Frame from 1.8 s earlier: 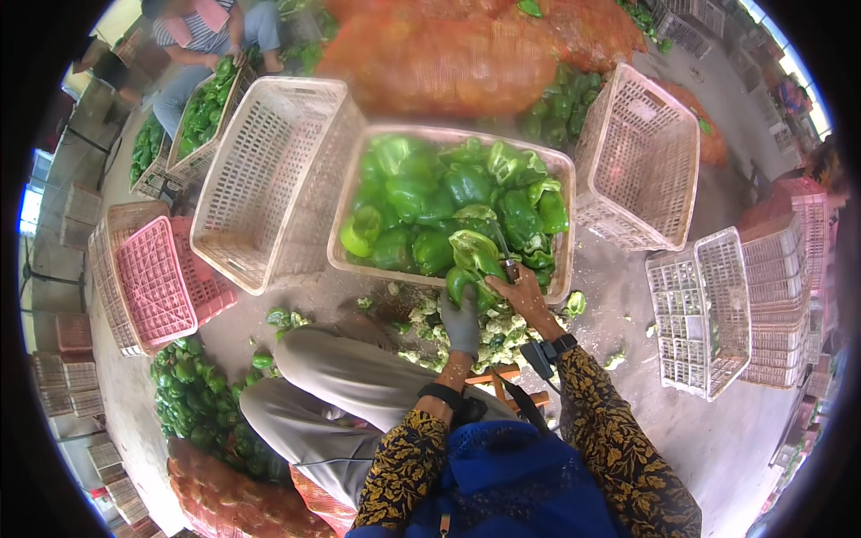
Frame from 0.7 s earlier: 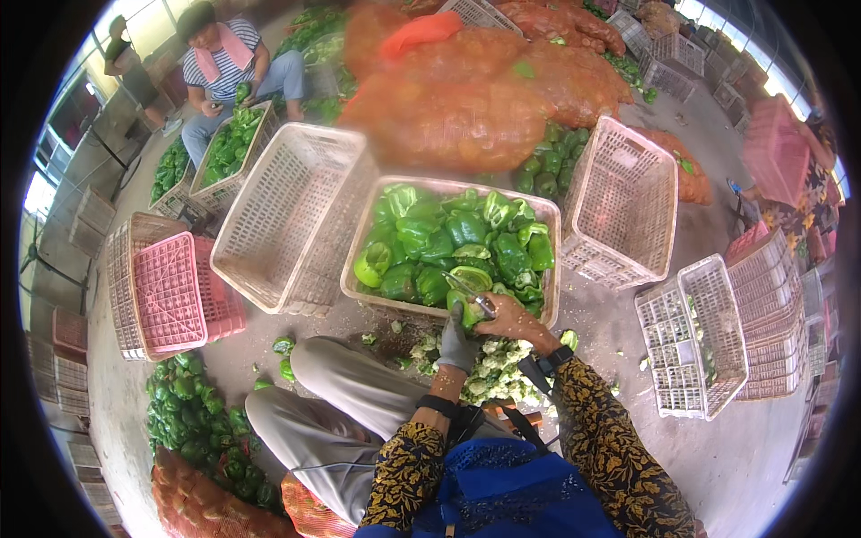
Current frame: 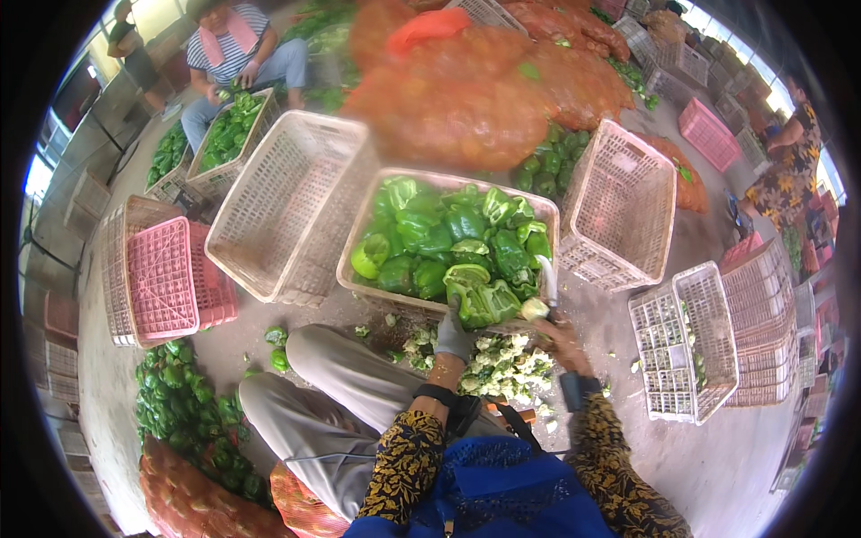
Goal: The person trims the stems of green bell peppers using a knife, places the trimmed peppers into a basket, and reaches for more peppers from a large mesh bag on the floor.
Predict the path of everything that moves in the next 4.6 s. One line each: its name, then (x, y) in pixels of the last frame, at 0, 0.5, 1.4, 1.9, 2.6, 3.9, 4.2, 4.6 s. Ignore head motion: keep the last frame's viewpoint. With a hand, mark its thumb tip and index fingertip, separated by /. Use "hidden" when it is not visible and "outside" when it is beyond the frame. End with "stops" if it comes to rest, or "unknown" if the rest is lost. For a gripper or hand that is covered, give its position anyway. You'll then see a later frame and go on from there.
curved knife: (549, 285) (496, 303) (525, 305) (521, 293) (484, 214) (351, 244) (385, 239) (355, 253)
green bell pepper: (482, 305) (475, 304) (467, 217) (469, 218) hidden hidden hidden hidden
green bell pepper: hidden hidden hidden hidden hidden (255, 406) (271, 397) (249, 344)
left hand: (462, 300)/(468, 291) (455, 294)/(470, 288) (464, 224)/(459, 220) (479, 249)/(477, 232) (264, 284)/(267, 275) (233, 397)/(221, 408) (250, 394)/(243, 400) (232, 342)/(242, 328)
right hand: (534, 322)/(535, 306) (502, 322)/(508, 303) (510, 318)/(519, 306) (513, 311)/(521, 298) (497, 225)/(500, 221) (345, 259)/(359, 260) (377, 250)/(386, 247) (357, 290)/(357, 285)

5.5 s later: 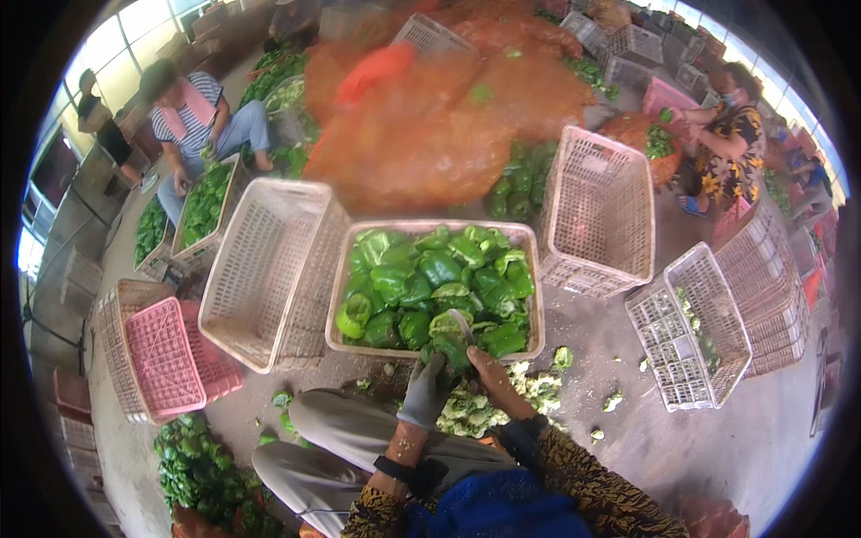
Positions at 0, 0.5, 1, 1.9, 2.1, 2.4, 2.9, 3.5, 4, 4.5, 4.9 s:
curved knife: (465, 331) (447, 339) (439, 347) (469, 371) (484, 377) (477, 324) (489, 308) (494, 283) (467, 317) (474, 380) (486, 408)
green bell pepper: (448, 354) (439, 348) (431, 351) (446, 343) (442, 340) (457, 339) (465, 345) (450, 345) (453, 343) (473, 379) (477, 392)
left hand: (453, 376)/(444, 357) (426, 350)/(416, 342) (422, 347)/(418, 351) (421, 343)/(420, 346) (413, 342)/(419, 342) (435, 343)/(431, 329) (462, 368)/(439, 334) (430, 346)/(449, 327) (430, 342)/(454, 328) (499, 394)/(463, 359) (482, 402)/(477, 373)
right hand: (468, 351)/(463, 362) (461, 344)/(463, 355) (453, 356)/(462, 359) (474, 370)/(470, 389) (478, 380)/(486, 380) (468, 347)/(472, 326) (482, 343)/(490, 344) (486, 305)/(491, 292) (458, 359)/(465, 340) (495, 397)/(501, 387) (499, 417)/(508, 405)

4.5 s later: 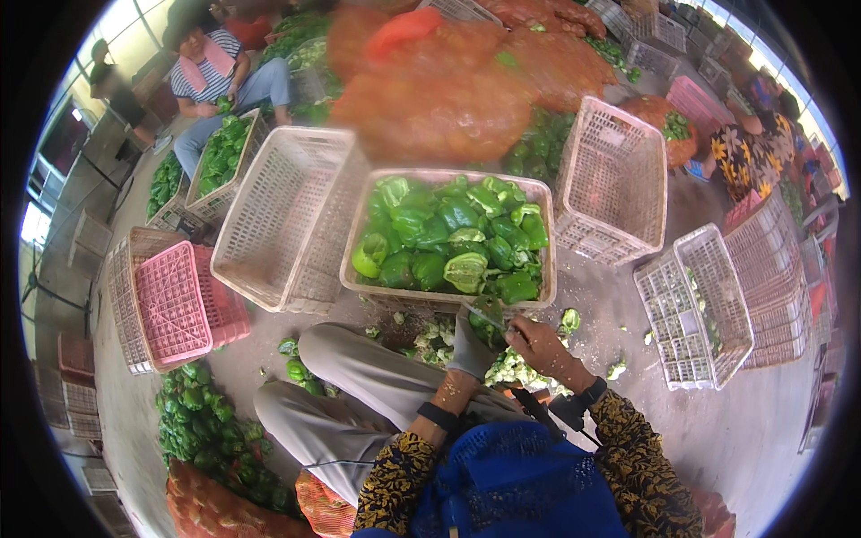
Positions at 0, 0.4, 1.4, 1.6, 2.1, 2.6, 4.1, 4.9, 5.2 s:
curved knife: (487, 319) (497, 350) hidden hidden (528, 352) (552, 322) (549, 305) hidden hidden
green bell pepper: (486, 321) (489, 334) (502, 348) (498, 350) (496, 353) (497, 343) (486, 326) hidden hidden
left hand: (511, 337)/(477, 299) (495, 341)/(489, 317) (514, 378)/(488, 334) (517, 375)/(491, 330) (519, 370)/(496, 331) (514, 362)/(492, 322) (509, 335)/(483, 303) (259, 317)/(272, 297) (231, 440)/(233, 439)
right hand: (508, 336)/(513, 328) (510, 360)/(519, 349) (548, 356)/(549, 358) (558, 357)/(556, 365) (531, 360)/(537, 353) (540, 346)/(543, 342) (545, 324)/(537, 326) (502, 260)/(503, 240) (509, 254)/(512, 236)

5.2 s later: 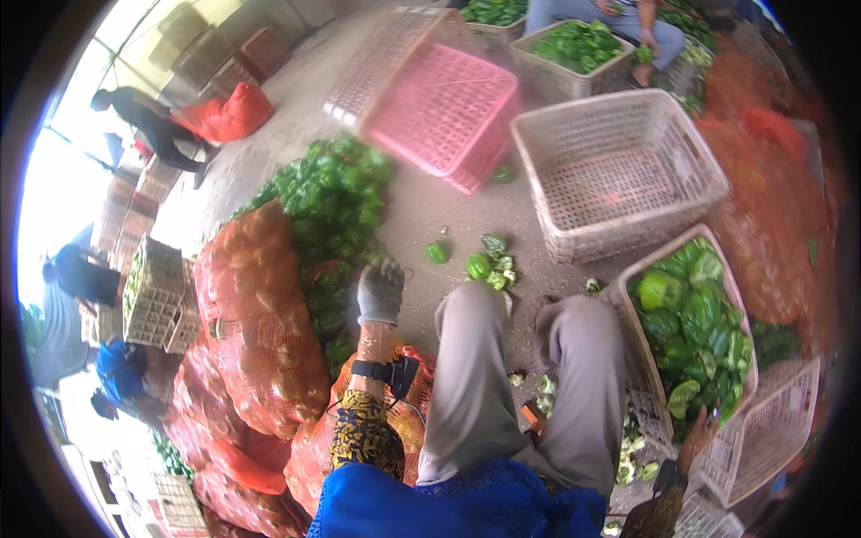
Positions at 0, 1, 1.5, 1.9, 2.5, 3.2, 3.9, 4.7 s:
curved knife: hidden hidden (688, 314) (730, 392) (704, 415) (697, 400) (696, 396) (681, 407)
light green bell pepper: (479, 266) (482, 262) (607, 257) (704, 412) (693, 411) (673, 402) (680, 400) (677, 379)
left hand: (372, 264)/(376, 266) (491, 269)/(476, 252) (589, 298)/(613, 220) (672, 430)/(728, 390) (684, 405)/(690, 403) (673, 397)/(672, 390) (679, 406)/(679, 384) (676, 368)/(668, 369)
right hand: (708, 409)/(719, 399) (691, 414)/(698, 406) (669, 348)/(660, 333) (697, 422)/(704, 396) (685, 431)/(696, 409) (683, 421)/(676, 411) (689, 421)/(685, 423) (669, 432)/(670, 436)

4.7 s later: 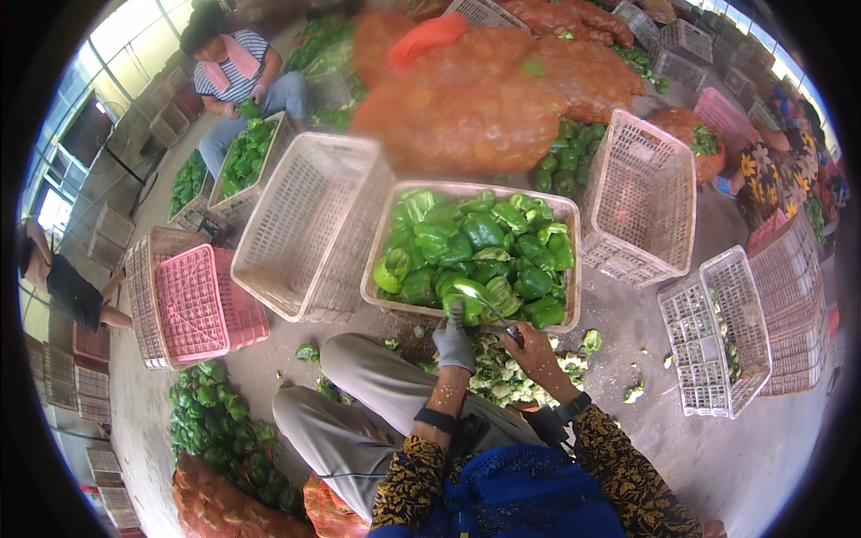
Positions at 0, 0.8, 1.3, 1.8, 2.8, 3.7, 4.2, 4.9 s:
curved knife: (492, 312) (534, 273) (486, 279) (468, 306) (522, 275) (525, 264) (487, 280) (516, 303)
light green bell pepper: (465, 301) (488, 310) (481, 312) (473, 325) hidden hidden hidden hidden
green bell pepper: hidden hidden hidden hidden (326, 384) (342, 396) (284, 373) (485, 318)
left hand: (449, 300)/(458, 302) (467, 305)/(485, 297) (462, 305)/(480, 297) (470, 320)/(473, 315) (363, 282)/(376, 274) (341, 398)/(329, 400) (273, 371)/(282, 363) (481, 313)/(475, 316)
right hand: (505, 336)/(517, 334) (517, 299)/(521, 300) (490, 317)/(489, 297) (479, 341)/(484, 323) (515, 308)/(515, 293) (522, 291)/(525, 276) (485, 311)/(486, 301) (528, 326)/(519, 336)

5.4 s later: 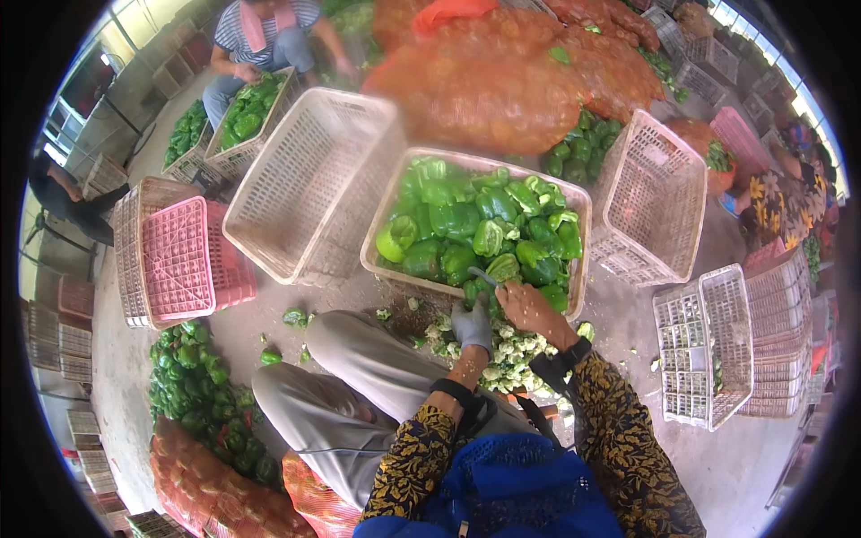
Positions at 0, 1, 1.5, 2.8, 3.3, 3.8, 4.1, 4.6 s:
curved knife: (487, 280) (514, 272) (531, 268) (569, 240) (514, 252) (497, 284) (495, 277) (538, 266)
green bell pepper: (480, 295) (485, 299) (509, 286) (477, 285) (489, 288) (501, 300) (481, 290) (487, 291)
left hand: (482, 294)/(474, 295) (473, 289)/(469, 291) (496, 288)/(498, 275) (471, 284)/(477, 270) (467, 280)/(485, 268) (484, 283)/(500, 278) (462, 282)/(482, 278) (476, 280)/(485, 268)
right hand: (497, 290)/(508, 291) (515, 337)/(519, 336) (514, 305)/(522, 293) (539, 269)/(554, 259) (515, 285)/(518, 265) (500, 322)/(513, 309) (490, 305)/(502, 286) (521, 290)/(517, 287)

